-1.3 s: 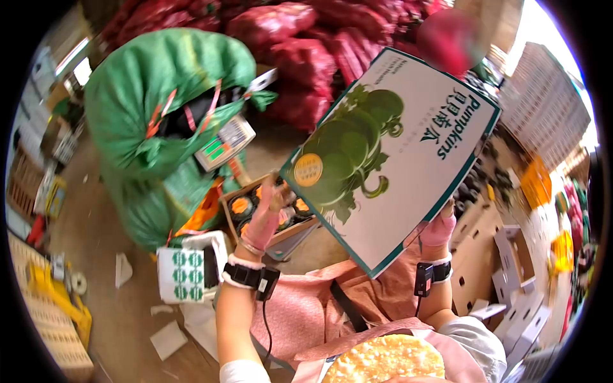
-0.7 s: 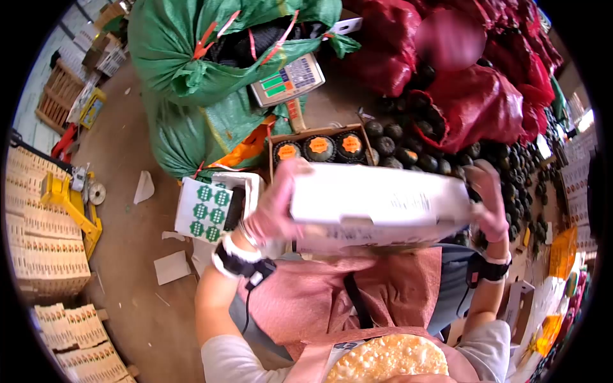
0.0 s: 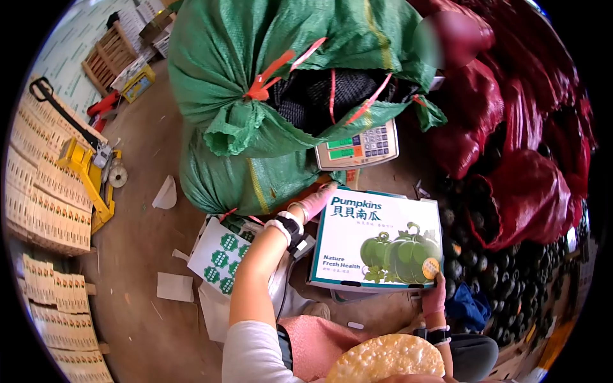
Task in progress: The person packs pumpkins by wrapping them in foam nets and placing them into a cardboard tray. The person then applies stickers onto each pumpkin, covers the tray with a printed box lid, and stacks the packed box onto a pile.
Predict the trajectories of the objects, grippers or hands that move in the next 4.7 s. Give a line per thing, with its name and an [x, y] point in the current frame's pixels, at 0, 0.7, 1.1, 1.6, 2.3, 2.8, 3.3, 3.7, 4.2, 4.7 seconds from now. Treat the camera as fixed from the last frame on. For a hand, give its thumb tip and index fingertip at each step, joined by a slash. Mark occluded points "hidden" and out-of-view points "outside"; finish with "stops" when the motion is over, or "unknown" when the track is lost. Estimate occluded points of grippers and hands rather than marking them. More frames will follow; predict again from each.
printed pumpkin box lid: [378, 239] [378, 247] [379, 260] [374, 256] [371, 241] [371, 241] [371, 241] [371, 241] [372, 245] [360, 251]
left hand: [333, 182]/[340, 186] [331, 204]/[337, 206] [324, 230]/[333, 232] [334, 263]/[321, 256] [496, 376]/[513, 377] unknown
right hand: [437, 275]/[429, 270] [435, 275]/[421, 271] [438, 277]/[423, 271] [414, 269]/[436, 260] [412, 267]/[432, 252] [421, 291]/[442, 276] [418, 301]/[440, 283] [415, 301]/[436, 282] [435, 282]/[427, 285] [421, 278]/[415, 275]

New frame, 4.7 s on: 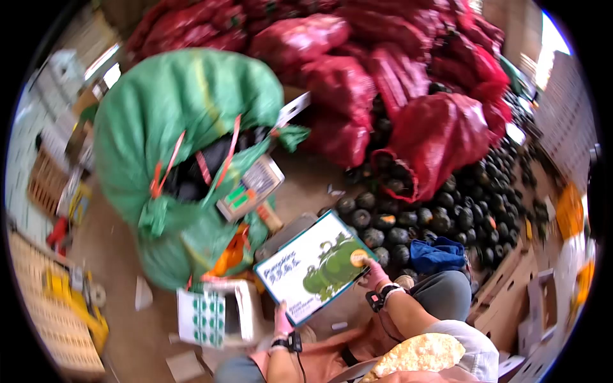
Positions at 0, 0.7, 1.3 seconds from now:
printed pumpkin box lid: [314, 267] [467, 208] hidden
left hand: [288, 306]/[289, 299] [405, 276]/[409, 274] unknown
right hand: [364, 259]/[361, 260] [550, 327]/[560, 303] unknown

